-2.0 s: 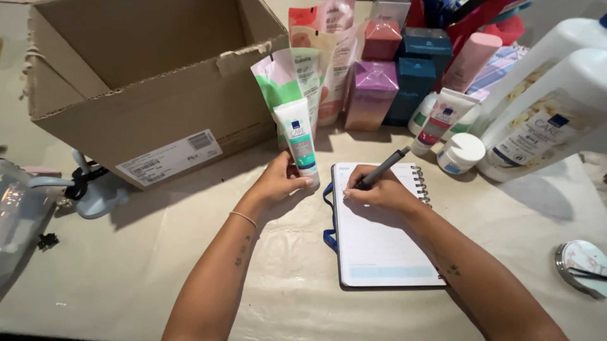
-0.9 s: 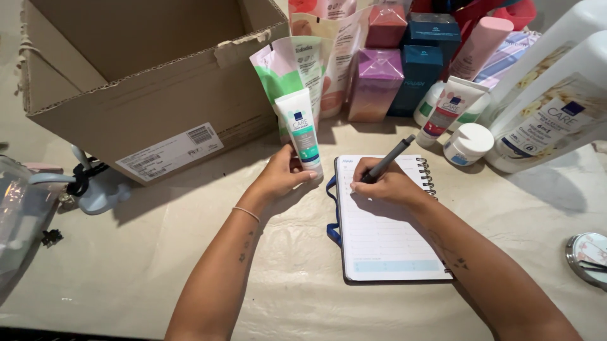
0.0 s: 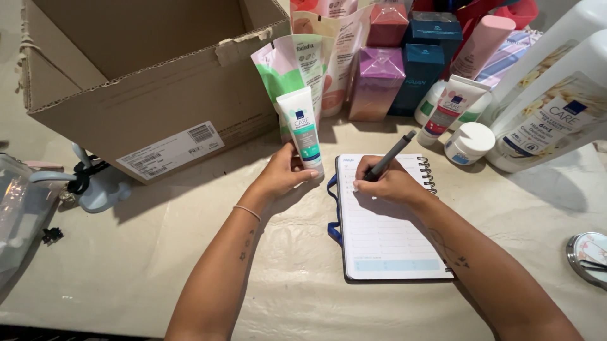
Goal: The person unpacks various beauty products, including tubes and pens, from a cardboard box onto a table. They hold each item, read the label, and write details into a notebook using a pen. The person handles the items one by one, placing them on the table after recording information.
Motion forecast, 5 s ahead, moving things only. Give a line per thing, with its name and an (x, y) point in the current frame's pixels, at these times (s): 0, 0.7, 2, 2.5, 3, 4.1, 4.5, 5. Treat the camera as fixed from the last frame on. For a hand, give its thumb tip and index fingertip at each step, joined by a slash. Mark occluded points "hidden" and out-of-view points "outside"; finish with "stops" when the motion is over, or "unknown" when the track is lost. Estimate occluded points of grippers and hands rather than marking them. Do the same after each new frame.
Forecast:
dark grey ballpoint pen: (388, 158) (388, 156) (387, 154) (387, 155) (412, 152) (427, 157) (422, 166) (411, 168)
right hand: (356, 187)/(358, 182) (357, 185)/(359, 181) (361, 186)/(363, 183) (361, 187)/(365, 185) (367, 166)/(372, 164) (383, 184)/(385, 178) (375, 184)/(377, 174) (369, 190)/(370, 183)

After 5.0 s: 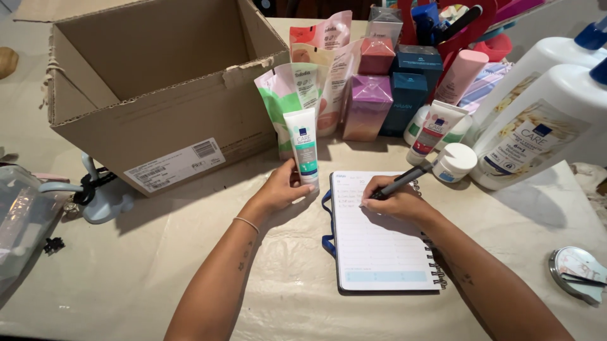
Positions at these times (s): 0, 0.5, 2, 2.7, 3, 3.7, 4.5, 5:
white and green cream tube: (303, 148) (304, 148) (306, 148) (305, 147) (304, 148) (304, 148) (305, 147) (323, 135)
dark grey ballpoint pen: (399, 183) (400, 182) (402, 182) (402, 177) (402, 178) (402, 177) (428, 164) (419, 168)
left hand: (317, 192)/(309, 169) (316, 192)/(308, 170) (315, 191)/(309, 168) (315, 192)/(308, 170) (315, 192)/(308, 170) (316, 193)/(308, 171) (314, 190)/(308, 168) (335, 185)/(330, 162)
right hand: (361, 204)/(362, 197) (363, 204)/(363, 197) (367, 202)/(367, 197) (368, 201)/(370, 195) (367, 201)/(369, 197) (369, 203)/(371, 199) (384, 184)/(392, 182) (389, 194)/(397, 190)

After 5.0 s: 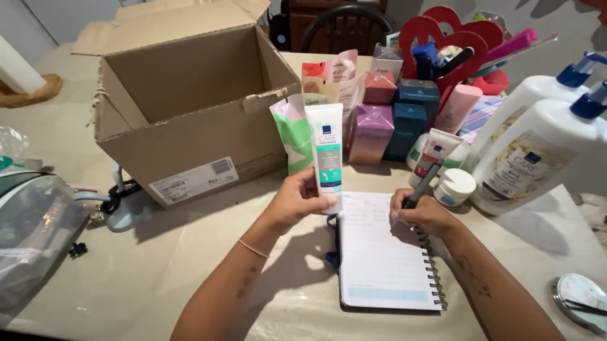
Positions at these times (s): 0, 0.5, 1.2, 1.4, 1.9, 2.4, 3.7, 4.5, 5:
white and green cream tube: (327, 157) (342, 166) (355, 185) (360, 195) (362, 199) (355, 204) (355, 211) stops
dark grey ballpoint pen: (419, 191) (423, 189) (404, 252) (405, 247) (402, 233) (396, 230) (393, 235) stops
left hand: (337, 203)/(334, 182) (347, 207)/(349, 185) (365, 227)/(356, 192) (378, 239)/(356, 195) (361, 199)/(361, 202) (352, 210)/(341, 209) (350, 207)/(338, 213) stops
right hand: (390, 215)/(398, 212) (393, 204)/(388, 198) (358, 254)/(367, 195) (354, 254)/(354, 203) (391, 232)/(361, 239) (379, 221)/(353, 240) (373, 237)/(352, 229) (370, 235)/(350, 226) (367, 241)/(348, 232)

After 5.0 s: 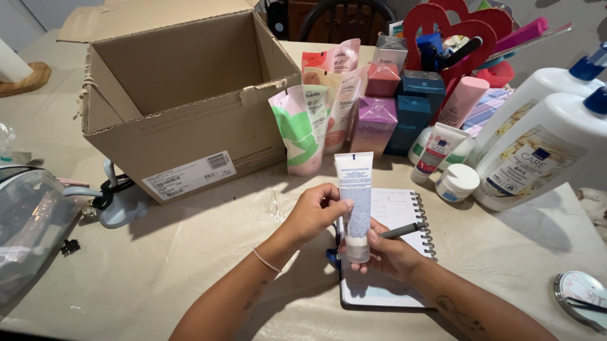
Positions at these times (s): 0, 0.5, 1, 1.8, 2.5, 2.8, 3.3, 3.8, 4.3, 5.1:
white and green cream tube: (356, 207) (351, 210) (296, 162) stops
dark grey ballpoint pen: (394, 233) (391, 237) (448, 190) (412, 194) (411, 191) (411, 190) (411, 189) (410, 190) (411, 189) (423, 183)
left hand: (351, 203)/(337, 208) (361, 216)/(359, 203) (308, 171)/(296, 159) (308, 192)/(292, 179) stops
right hand: (367, 235)/(347, 226) (364, 238)/(345, 226) (422, 174)/(396, 193) (379, 214)/(382, 207) (382, 213)/(383, 208) (382, 214)/(384, 210) (384, 214)/(386, 210) (383, 213)/(386, 210) (387, 213)/(388, 212) (392, 206)/(399, 200)

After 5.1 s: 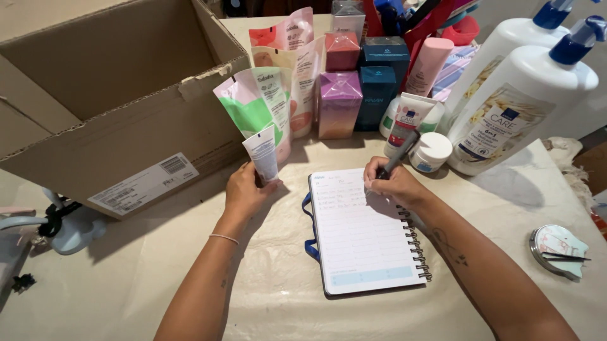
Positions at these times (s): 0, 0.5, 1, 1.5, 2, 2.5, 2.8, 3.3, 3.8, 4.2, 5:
white and green cream tube: (264, 156) (270, 158) (283, 144) (297, 135) (358, 115) (365, 122) (371, 123) stops
dark grey ballpoint pen: (396, 160) (405, 168) (405, 166) (394, 177) (383, 190) (383, 181) (384, 180) (392, 173) (401, 181) (255, 182) (196, 171)
left hand: (278, 185)/(263, 170) (287, 187)/(272, 170) (307, 192)/(296, 172) (313, 163)/(306, 153) (379, 145)/(358, 118) (372, 158)/(362, 135) (376, 154)/(364, 133) (261, 107)/(261, 86) (162, 128)/(147, 117) (157, 132)/(152, 133) (204, 122)/(205, 112)
right hand: (366, 187)/(373, 181) (364, 181)/(367, 174) (364, 181)/(366, 172) (355, 187)/(355, 178) (365, 221)/(364, 215) (364, 212)/(362, 207) (365, 213)/(362, 207) (367, 213)/(367, 207) (375, 214)/(378, 210) (256, 153)/(221, 117) (220, 149)/(178, 115)

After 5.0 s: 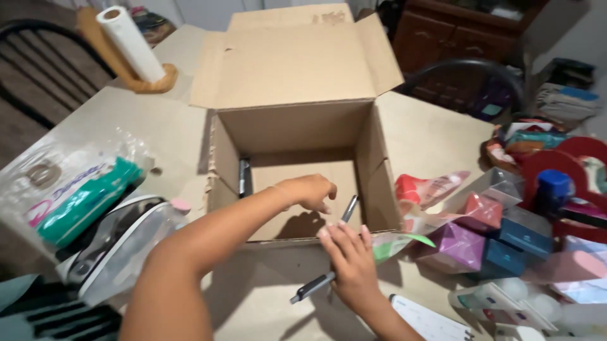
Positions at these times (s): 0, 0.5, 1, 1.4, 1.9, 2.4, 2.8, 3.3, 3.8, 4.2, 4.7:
dark grey ballpoint pen: (316, 285) (315, 278) (331, 259) (453, 252) outside outside outside outside outside outside outside
black makeup pencil: (349, 210) (351, 191) (319, 145) (386, 231) (432, 316) (440, 319) (442, 317) outside outside outside outside
left hand: (329, 213)/(332, 197) (336, 223)/(331, 214) (324, 155)/(289, 97) (374, 225)/(370, 199) (394, 295)/(405, 281) (405, 306)/(410, 288) (403, 303)/(408, 285) (417, 337)/(412, 317) (403, 340)/(404, 326) outside/(404, 337) outside
right hand: (339, 266)/(322, 234) (333, 262)/(321, 229) (343, 239)/(328, 221) (422, 246)/(415, 237) (470, 332)/(469, 317) (472, 336)/(479, 333) (473, 340)/(490, 327) outside outside outside outside

